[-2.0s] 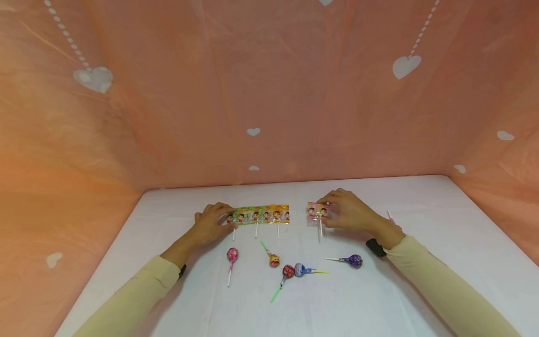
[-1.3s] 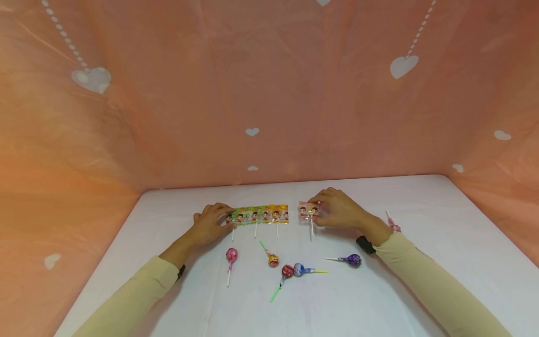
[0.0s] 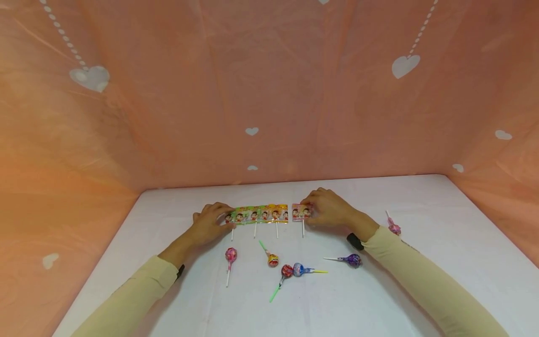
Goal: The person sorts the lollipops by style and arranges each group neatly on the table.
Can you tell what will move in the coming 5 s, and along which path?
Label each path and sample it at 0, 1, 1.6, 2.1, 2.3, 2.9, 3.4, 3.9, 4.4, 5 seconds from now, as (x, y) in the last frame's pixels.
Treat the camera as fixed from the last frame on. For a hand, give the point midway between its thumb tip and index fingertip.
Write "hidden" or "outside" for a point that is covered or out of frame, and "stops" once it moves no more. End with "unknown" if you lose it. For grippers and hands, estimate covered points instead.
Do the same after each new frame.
left hand: (231, 217) (232, 218) (232, 217) (231, 218) (230, 218) (231, 219) (230, 214) (225, 239) (228, 252) (230, 256)
right hand: (301, 214) (296, 215) (296, 214) (298, 209) (299, 211) (303, 218) (304, 220) (301, 234) (277, 252) (267, 261)

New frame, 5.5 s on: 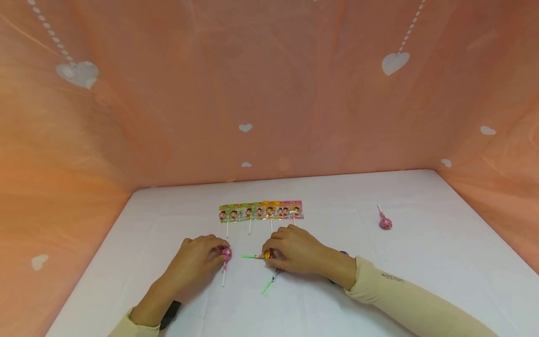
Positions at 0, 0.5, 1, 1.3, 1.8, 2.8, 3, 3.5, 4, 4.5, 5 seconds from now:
round pink lollipop: (227, 253) (226, 253) (227, 253) (226, 254) (218, 245) stops
round orange lollipop with green stick: (268, 255) (274, 252) (274, 250) (274, 251) (275, 251) (273, 251) (273, 252) (274, 240) (269, 237) (256, 233) (249, 227)
left hand: (225, 254) (224, 254) (223, 255) (223, 254) (215, 247) stops
right hand: (262, 259) (268, 255) (268, 255) (269, 255) (269, 256) (268, 256) (268, 255) (269, 243) (264, 238) (251, 235) (243, 229)

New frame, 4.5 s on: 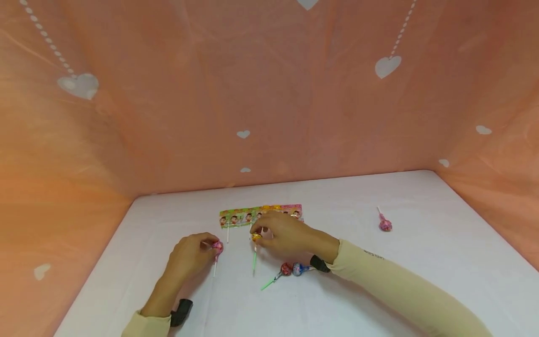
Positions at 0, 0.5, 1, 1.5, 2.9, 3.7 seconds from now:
round orange lollipop with green stick: (256, 237) (250, 231) (244, 236) (238, 238) (234, 247) (234, 247)
right hand: (251, 239) (243, 233) (237, 237) (231, 240) (227, 248) (228, 245)

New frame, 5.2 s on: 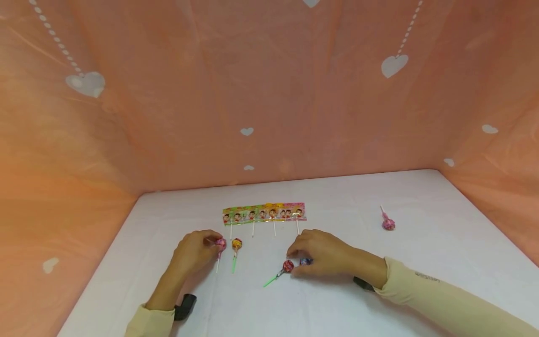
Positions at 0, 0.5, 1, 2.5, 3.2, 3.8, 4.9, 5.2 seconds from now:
round red lollipop with green stick: (288, 266) (291, 259) (290, 258) (261, 265) (251, 243) (254, 236) (254, 241) (255, 242)
right hand: (287, 267) (286, 263) (285, 262) (257, 267) (246, 246) (249, 239) stops

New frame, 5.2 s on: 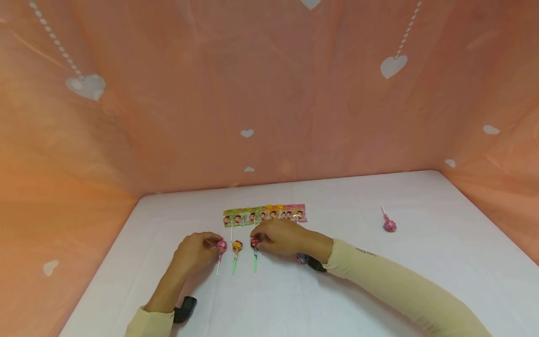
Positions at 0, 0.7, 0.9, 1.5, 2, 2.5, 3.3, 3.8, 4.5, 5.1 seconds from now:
round blue lollipop with yellow stick: (302, 259) (302, 259) (302, 259) (302, 259) (300, 255) (302, 255) (303, 257) (301, 250) (299, 248) (298, 247)
right hand: (251, 242) (281, 243) (293, 248) (296, 258) (294, 257) (297, 257) (299, 259) (298, 251) (294, 250) (294, 248)

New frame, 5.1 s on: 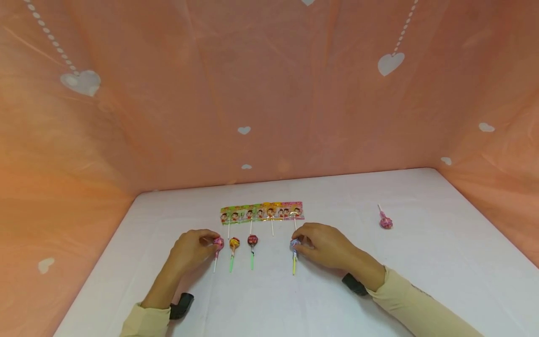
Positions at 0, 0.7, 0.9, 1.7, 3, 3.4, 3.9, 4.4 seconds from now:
round blue lollipop with yellow stick: (295, 244) (296, 234) (294, 240) (283, 240) (272, 238) stops
right hand: (291, 245) (291, 236) (289, 239) (279, 240) (267, 239) stops

